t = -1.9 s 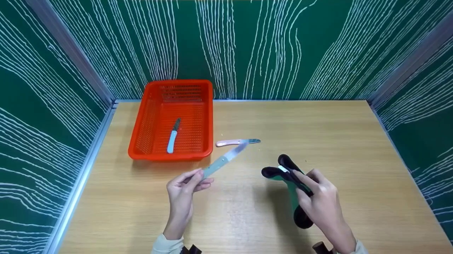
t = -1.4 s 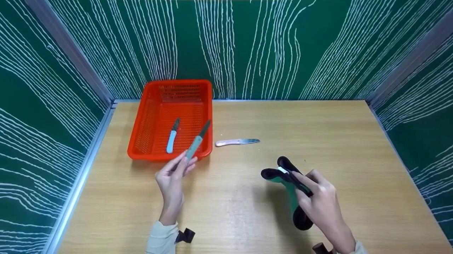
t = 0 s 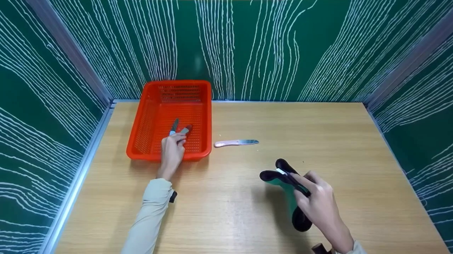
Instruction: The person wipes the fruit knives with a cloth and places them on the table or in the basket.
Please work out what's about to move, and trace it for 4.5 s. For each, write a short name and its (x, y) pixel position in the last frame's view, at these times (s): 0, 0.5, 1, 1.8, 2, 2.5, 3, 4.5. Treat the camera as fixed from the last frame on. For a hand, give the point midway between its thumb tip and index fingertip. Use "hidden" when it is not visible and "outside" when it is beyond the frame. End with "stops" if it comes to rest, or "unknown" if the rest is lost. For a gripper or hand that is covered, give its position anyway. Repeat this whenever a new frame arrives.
left hand: (194, 137) (193, 142) (193, 143) (215, 132) (222, 134) (237, 140) (242, 141) (236, 146)
right hand: (304, 180) (305, 179) (305, 179) (314, 178) (316, 177) stops

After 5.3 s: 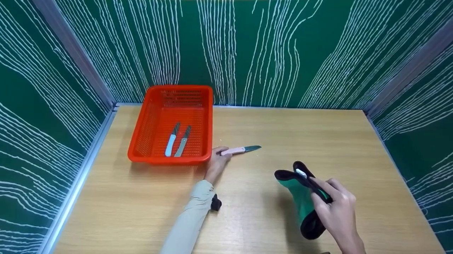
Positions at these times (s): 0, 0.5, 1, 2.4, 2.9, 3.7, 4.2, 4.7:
fruit knife with pink handle: (240, 150) (242, 153) (247, 158) (249, 186) stops
green cloth with black trim: (302, 196) (303, 195) (304, 195) (280, 181) (280, 181) (293, 186) (280, 177) (278, 178)
left hand: (239, 150) (241, 154) (242, 161) (245, 189) (237, 188) (238, 193) stops
right hand: (322, 184) (324, 182) (325, 179) (277, 188) (287, 186) (311, 176) (276, 185) (279, 186)

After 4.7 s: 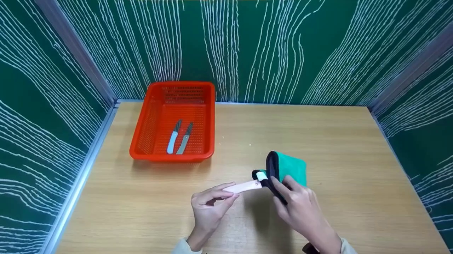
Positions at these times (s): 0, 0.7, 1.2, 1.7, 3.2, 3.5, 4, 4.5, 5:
fruit knife with pink handle: (253, 185) (248, 180) (252, 178) (251, 182) (252, 179) (253, 179) (252, 181) (246, 181) (245, 180)
green cloth with black trim: (282, 176) (300, 185) (288, 182) (282, 174) (290, 181) (285, 169) (279, 174) (285, 187) (290, 187)
left hand: (244, 194) (235, 190) (242, 188) (246, 190) (241, 189) (243, 189) (242, 190) (233, 188) (231, 184)
right hand: (283, 184) (316, 173) (302, 171) (277, 183) (307, 168) (282, 176) (281, 180) (296, 176) (305, 175)

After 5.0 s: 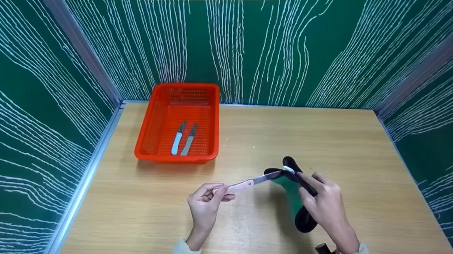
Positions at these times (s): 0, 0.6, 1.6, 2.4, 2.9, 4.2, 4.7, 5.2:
green cloth with black trim: (294, 190) (304, 183) (280, 178) (281, 189) (296, 185) (278, 177) (291, 184) (281, 182)
left hand: (234, 186) (238, 184) (244, 185) (235, 185) (235, 184) (234, 184) (231, 185) (241, 183)
right hand: (310, 178) (325, 170) (276, 185) (292, 181) (315, 174) (285, 181) (306, 172) (286, 179)

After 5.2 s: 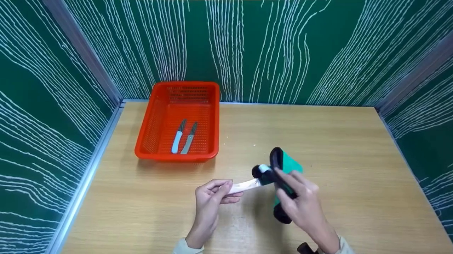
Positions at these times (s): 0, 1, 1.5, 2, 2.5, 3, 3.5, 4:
fruit knife with pink handle: (252, 183) (248, 186) (248, 182) (248, 185) (243, 187) (223, 170) (204, 145) (191, 137)
green cloth with black trim: (282, 179) (282, 188) (290, 181) (277, 174) (275, 185) (299, 190) (325, 183) (359, 176)
left hand: (241, 181) (234, 183) (235, 183) (237, 183) (232, 186) (213, 175) (200, 152) (199, 137)
right hand: (286, 176) (294, 178) (310, 169) (273, 180) (283, 180) (314, 176) (340, 166) (371, 164)

